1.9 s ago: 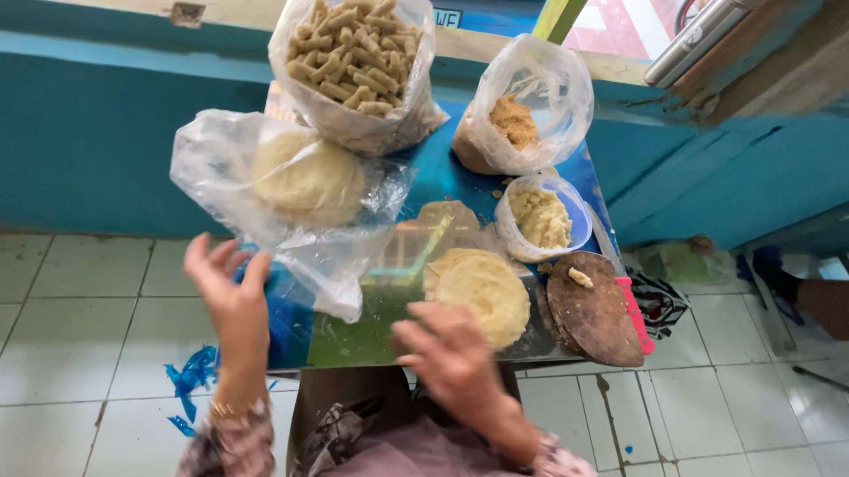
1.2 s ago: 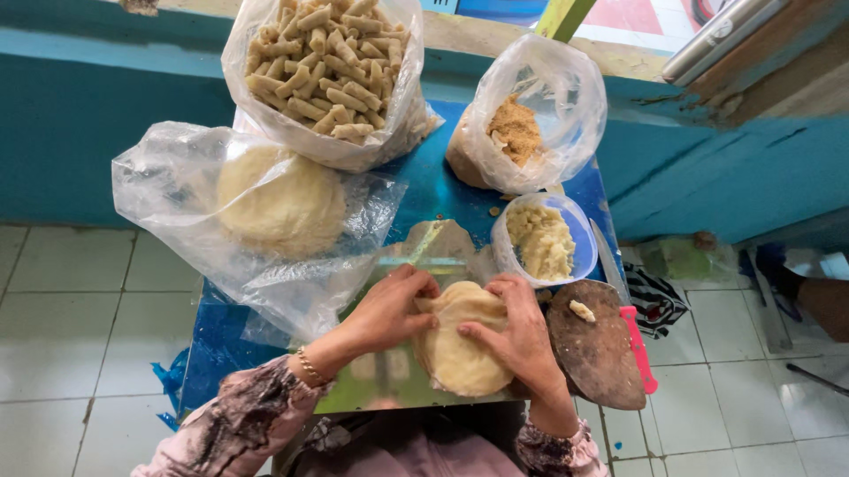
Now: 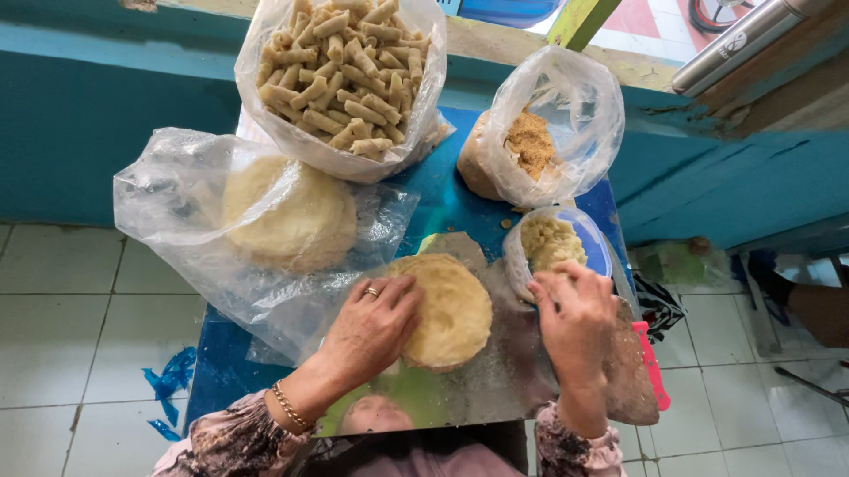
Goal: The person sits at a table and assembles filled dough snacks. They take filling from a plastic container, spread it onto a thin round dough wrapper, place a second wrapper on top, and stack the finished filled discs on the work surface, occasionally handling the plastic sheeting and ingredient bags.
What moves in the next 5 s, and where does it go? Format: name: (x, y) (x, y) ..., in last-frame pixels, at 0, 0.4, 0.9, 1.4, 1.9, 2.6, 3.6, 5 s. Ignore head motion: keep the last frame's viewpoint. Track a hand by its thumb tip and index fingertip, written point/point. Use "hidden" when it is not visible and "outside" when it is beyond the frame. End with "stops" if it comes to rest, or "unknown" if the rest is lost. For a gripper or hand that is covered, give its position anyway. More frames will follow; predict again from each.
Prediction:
plastic container of pale filling: (557, 252) (584, 236) (595, 225) stops
left hand: (413, 321)/(417, 293) (412, 320)/(416, 293) (412, 319)/(420, 290) (411, 319)/(417, 292) (411, 321)/(418, 292) (392, 301)/(397, 278) (393, 290)/(393, 274) (419, 266)/(420, 250)
right hand: (528, 286)/(542, 269) (552, 256)/(558, 253) (610, 260)/(621, 234) (567, 319)/(574, 301) (552, 307)/(556, 303) (467, 318)/(467, 297) (436, 284)/(437, 265) (450, 267)/(457, 247)

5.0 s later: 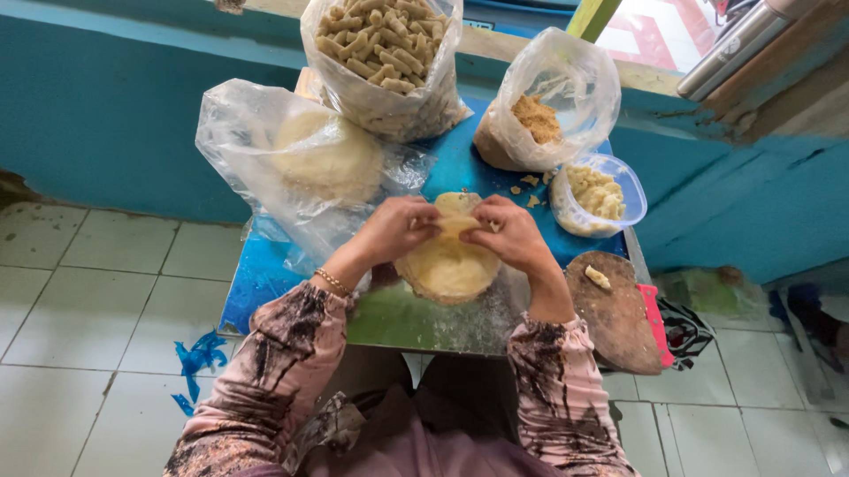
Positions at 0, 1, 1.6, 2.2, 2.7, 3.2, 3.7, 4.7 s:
thin bunch of dough wrappers: (454, 231) (451, 257) (454, 211) (447, 231) (443, 225) (454, 226) (452, 233) (458, 235)
left hand: (436, 234)/(437, 221) (436, 277)/(444, 257) (442, 218)/(455, 222) (440, 230)/(454, 230) (444, 230)/(459, 229) (445, 228)/(452, 217) (444, 227)/(441, 227) (450, 232)/(446, 223)
right hand: (463, 239)/(471, 222) (465, 281)/(465, 269) (440, 246)/(451, 223) (457, 238)/(452, 231) (446, 245)/(452, 233) (472, 217)/(468, 220) (452, 237)/(463, 219) (459, 227)/(461, 206)

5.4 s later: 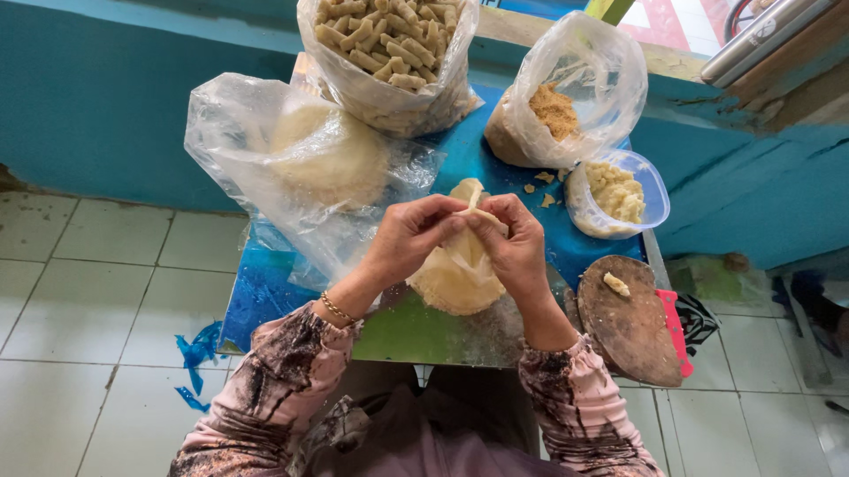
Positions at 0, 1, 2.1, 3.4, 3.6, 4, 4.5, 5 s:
small rolled dough piece: (616, 284) (616, 284) (616, 284) (616, 278) (594, 232) (494, 172) (469, 164) (469, 164)
thin bunch of dough wrappers: (468, 233) (465, 220) (471, 230) (458, 230) (459, 225) (458, 219) (473, 242) (474, 250)
left hand: (460, 222)/(465, 212) (469, 230)/(460, 219) (475, 233)/(468, 210) (467, 223)/(458, 217) (465, 222)/(460, 218) (479, 235)/(462, 230) (486, 258)/(476, 243) (479, 268)/(470, 259)
right hand: (471, 217)/(479, 215) (471, 223)/(478, 218) (490, 210)/(486, 212) (609, 274)/(615, 265) (584, 245)/(594, 227) (501, 162)/(497, 153) (493, 173)/(490, 171) (495, 253)/(492, 242)

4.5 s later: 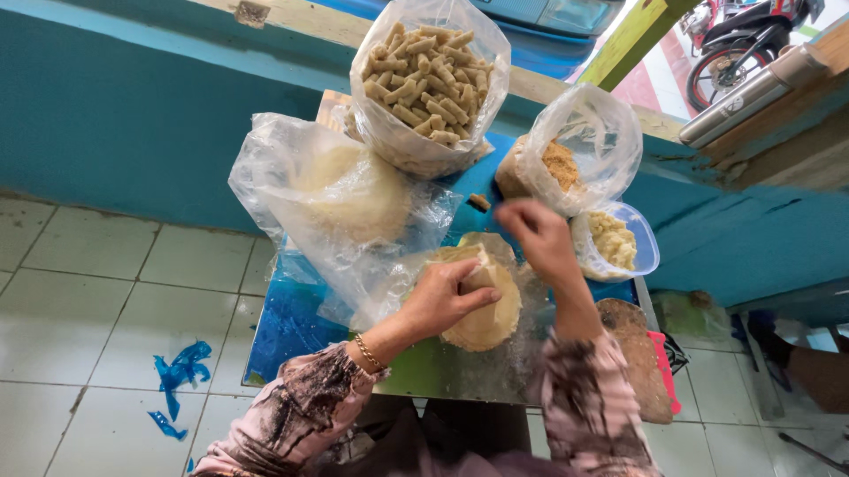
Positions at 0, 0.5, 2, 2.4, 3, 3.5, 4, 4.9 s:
thin bunch of dough wrappers: (483, 281) (484, 288) (461, 297) (458, 291) (440, 293) (435, 294) (435, 294) (459, 311)
pale round dough wrapper: hidden hidden (534, 314) (560, 325) (716, 325) (628, 340) (564, 303) (564, 303)
left hand: (496, 297)/(485, 282) (492, 308)/(482, 298) (422, 265)/(433, 274) (409, 258)/(421, 262) (416, 265)/(426, 267) (413, 263)/(423, 265) (416, 266)/(424, 270) (455, 293)/(461, 295)
right hand: (503, 216)/(498, 214) (503, 292)/(499, 280) (580, 296)/(569, 287) (622, 311)/(602, 300) (707, 315)/(713, 309) (603, 367)/(604, 358) (620, 394)/(679, 365) (636, 336)/(668, 328)

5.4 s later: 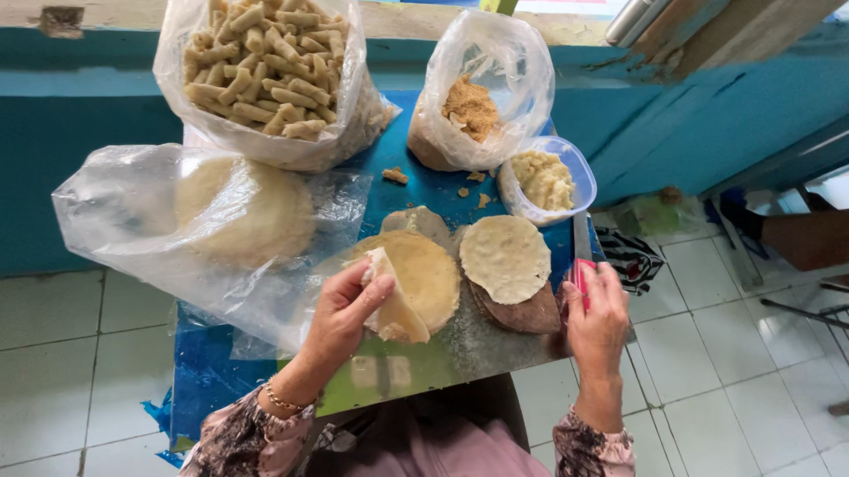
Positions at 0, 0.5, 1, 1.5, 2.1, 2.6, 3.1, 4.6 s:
thin bunch of dough wrappers: (391, 298) (409, 292) (416, 291) (414, 291) (426, 299) (413, 288) (424, 301) (418, 302)
left hand: (386, 283)/(395, 283) (398, 282)/(403, 290) (409, 290)/(419, 298) (413, 294)/(415, 299) (420, 305)/(416, 297) (422, 306)/(417, 307) (415, 298)/(405, 294) (411, 287)/(401, 280)
right hand: (568, 281)/(585, 263) (418, 297)/(429, 282) (426, 283)/(435, 271) (434, 288)/(435, 282) (447, 289)/(437, 286) (415, 323)/(428, 303) (442, 296)/(447, 279) (441, 284)/(441, 270)

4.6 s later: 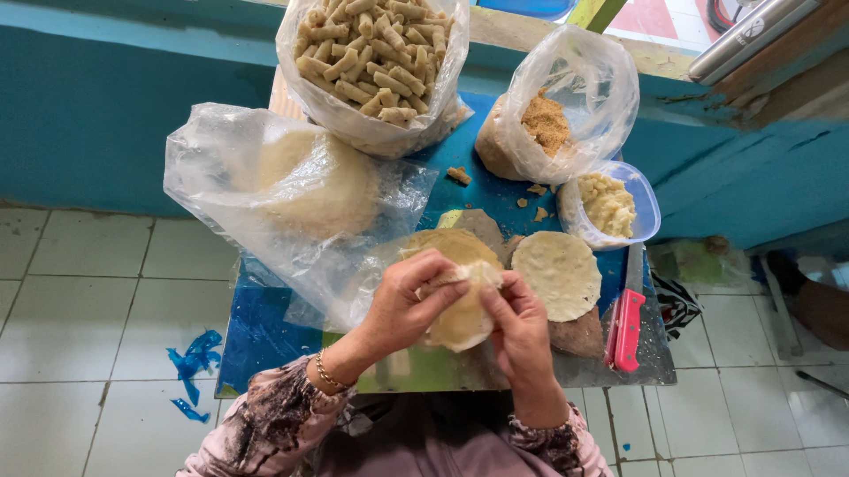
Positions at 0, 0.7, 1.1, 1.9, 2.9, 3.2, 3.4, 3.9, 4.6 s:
thin bunch of dough wrappers: (464, 303) (465, 305) (468, 320) (455, 308) (458, 330) (456, 300) (452, 284) (443, 267) (420, 275)
pale round dough wrapper: hidden hidden hidden (493, 301) (477, 320) (506, 300) (518, 306) (523, 309) (626, 277)
left hand: (464, 287)/(454, 278) (462, 296)/(454, 283) (467, 297)/(464, 291) (457, 289)/(449, 278) (469, 310)/(467, 292) (446, 282)/(443, 269) (430, 263)/(423, 254) (404, 232)/(399, 227) (397, 231)/(392, 228)
right hand: (488, 290)/(490, 276) (506, 312)/(495, 283) (488, 302)/(492, 295) (528, 299)/(518, 280) (474, 314)/(477, 306) (534, 286)/(534, 288) (559, 286)/(557, 286) (569, 293)/(566, 292) (652, 252)/(660, 237)

